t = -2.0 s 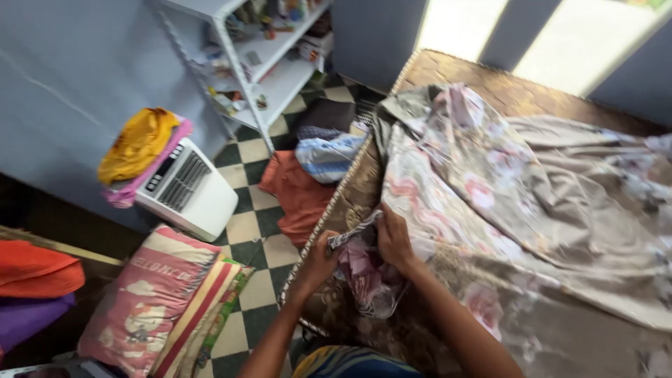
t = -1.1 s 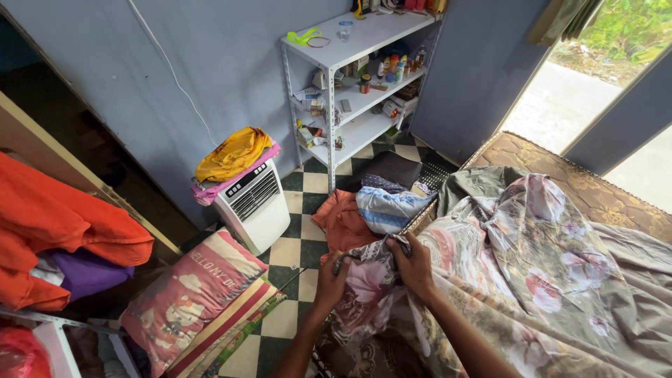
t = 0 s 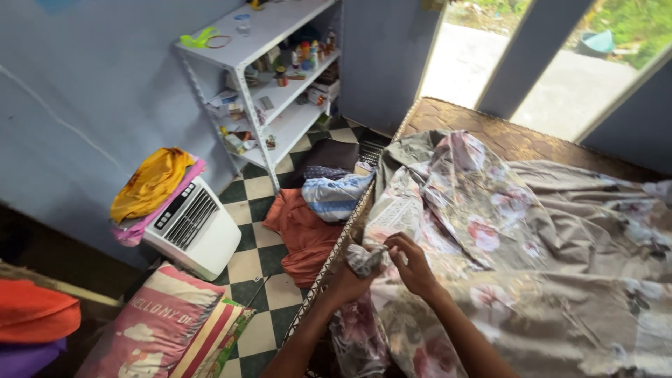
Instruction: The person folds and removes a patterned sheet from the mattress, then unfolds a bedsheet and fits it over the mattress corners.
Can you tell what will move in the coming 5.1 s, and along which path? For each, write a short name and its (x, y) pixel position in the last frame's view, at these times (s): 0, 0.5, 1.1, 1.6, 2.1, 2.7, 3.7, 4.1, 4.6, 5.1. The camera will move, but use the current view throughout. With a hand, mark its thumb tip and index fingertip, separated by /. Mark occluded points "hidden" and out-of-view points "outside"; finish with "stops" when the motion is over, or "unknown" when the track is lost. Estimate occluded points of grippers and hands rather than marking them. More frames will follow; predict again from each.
beige floral bedsheet: (504, 257) (530, 266) (558, 282) (557, 294) (546, 293) (542, 276) (512, 276) (514, 268) (509, 266) (496, 262)
left hand: (386, 268)/(376, 256) (357, 245)/(356, 242) (401, 284)/(393, 263) (397, 277)/(393, 266) (379, 247)/(376, 247) (423, 298)/(425, 278) (406, 262)/(404, 261) (403, 263)/(408, 254) (406, 276)/(409, 260) (413, 297)/(408, 292)
right hand: (389, 247)/(386, 246) (430, 286)/(433, 290) (416, 252)/(406, 245) (432, 301)/(450, 273) (428, 309)/(429, 293) (426, 266)/(424, 264) (443, 291)/(444, 290) (479, 268)/(480, 262) (409, 259)/(409, 250) (424, 261)/(416, 254)

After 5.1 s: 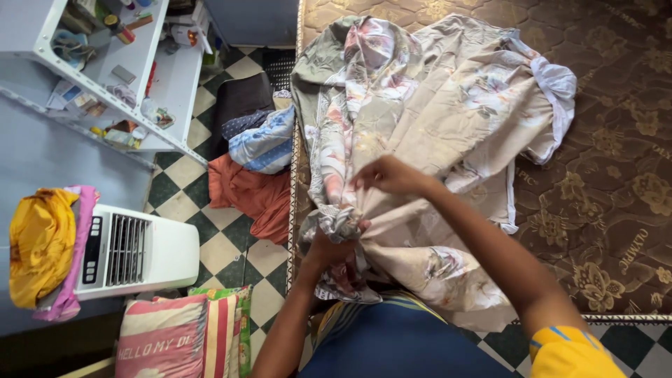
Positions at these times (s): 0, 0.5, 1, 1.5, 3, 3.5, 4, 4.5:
beige floral bedsheet: (425, 152) (419, 144) (403, 151) (408, 154) (410, 172) (410, 176) (401, 180) (387, 183)
left hand: (366, 224)/(360, 220) (353, 241)/(343, 233) (321, 203)/(309, 197) (340, 206)/(329, 186) (338, 216)/(314, 189) (308, 199)/(302, 194) (304, 185)/(293, 164) (313, 197)/(300, 187)
right hand: (362, 184)/(353, 181) (343, 170)/(333, 171) (345, 158)/(340, 155) (349, 199)/(341, 192) (334, 200)/(322, 194) (373, 226)/(360, 174) (397, 226)/(395, 205) (416, 156)/(413, 145)

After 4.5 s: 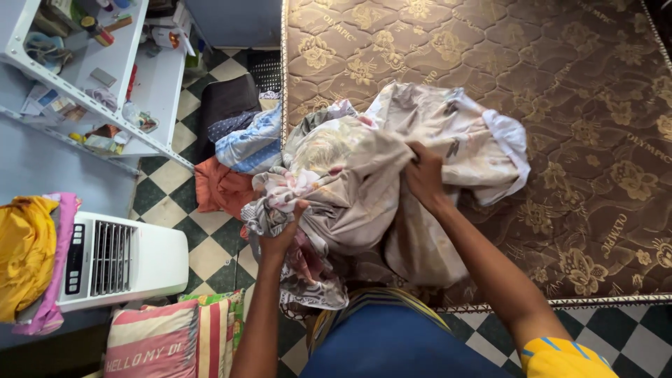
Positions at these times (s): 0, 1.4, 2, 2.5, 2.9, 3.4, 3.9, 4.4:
beige floral bedsheet: (378, 184) (358, 211) (331, 203) (330, 202) (329, 216) (323, 209) (326, 194) (313, 240)
left hand: (304, 201)/(291, 192) (320, 277)/(311, 234) (268, 206)/(240, 199) (324, 210)/(261, 158) (292, 200)/(253, 168) (280, 216)/(266, 193) (304, 254)/(298, 207) (312, 258)/(293, 211)
right hand: (406, 156)/(402, 145) (353, 201)/(305, 184) (357, 158)/(358, 152) (313, 204)/(305, 204) (349, 210)/(346, 181) (373, 209)/(376, 204) (323, 195)/(310, 175) (335, 211)/(319, 190)

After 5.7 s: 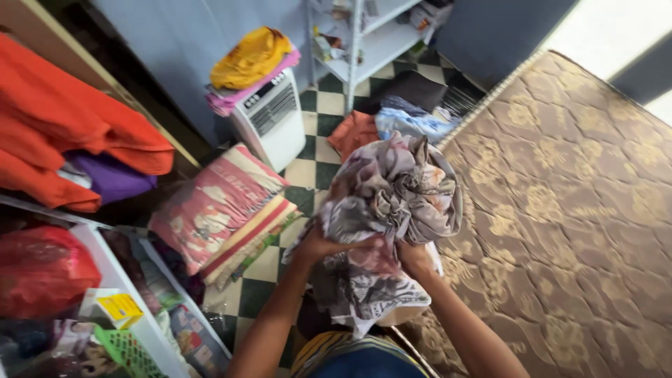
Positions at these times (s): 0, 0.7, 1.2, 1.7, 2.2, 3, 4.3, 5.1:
beige floral bedsheet: (383, 215) (171, 158) (131, 101) (165, 24) outside (236, 41) (243, 34) (234, 19)
left hand: (365, 249)/(343, 192) (167, 182)/(168, 180) (124, 117)/(129, 118) outside outside (256, 46)/(244, 25) (243, 61)/(231, 55) (225, 48)/(220, 46)
right hand: (395, 234)/(398, 225) (193, 174)/(189, 146) (219, 122)/(218, 122) (203, 92)/(199, 92) outside (296, 7)/(301, 2) outside outside

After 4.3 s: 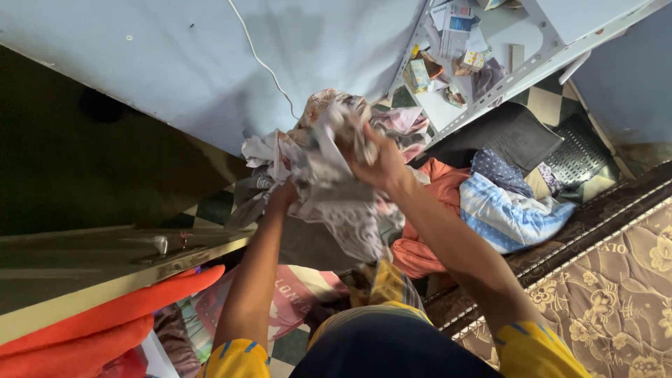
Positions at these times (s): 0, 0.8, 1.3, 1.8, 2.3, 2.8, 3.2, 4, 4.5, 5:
beige floral bedsheet: (326, 168) (319, 149) (318, 148) (314, 153) (316, 156) (308, 151) (310, 150) (320, 169) (315, 157) (312, 156)
left hand: (316, 185)/(299, 162) (295, 163)/(289, 151) (297, 153)/(295, 145) (291, 171)/(280, 153) (294, 195)/(281, 162) (300, 187)/(261, 149) (310, 208)/(288, 161) (278, 209)/(279, 181) (285, 217)/(250, 165) (301, 199)/(264, 151)
right hand: (368, 126)/(351, 125) (378, 133)/(364, 138) (336, 171)/(331, 171) (309, 147)/(305, 134) (310, 137)/(307, 127) (346, 132)/(346, 111) (342, 151)/(348, 120) (367, 180)/(372, 156) (364, 150)/(369, 128) (361, 137)/(367, 121)

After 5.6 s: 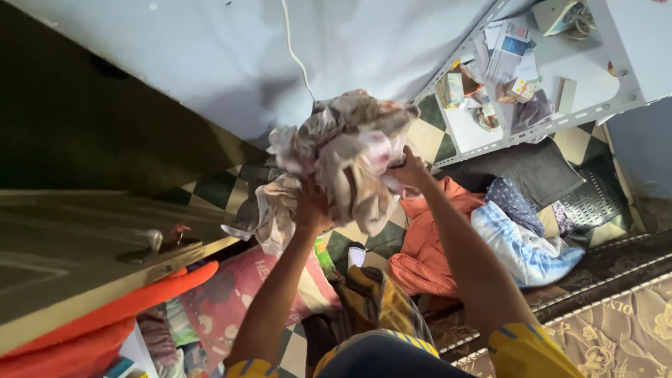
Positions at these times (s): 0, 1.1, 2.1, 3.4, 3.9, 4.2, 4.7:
beige floral bedsheet: (336, 163) (345, 175) (343, 191) (276, 259) stops
left hand: (336, 223)/(319, 185) (326, 221)/(335, 201) (326, 240)/(302, 192) outside outside outside outside
right hand: (383, 173)/(398, 148) (409, 196)/(400, 177) (424, 196)/(429, 173) outside outside outside outside

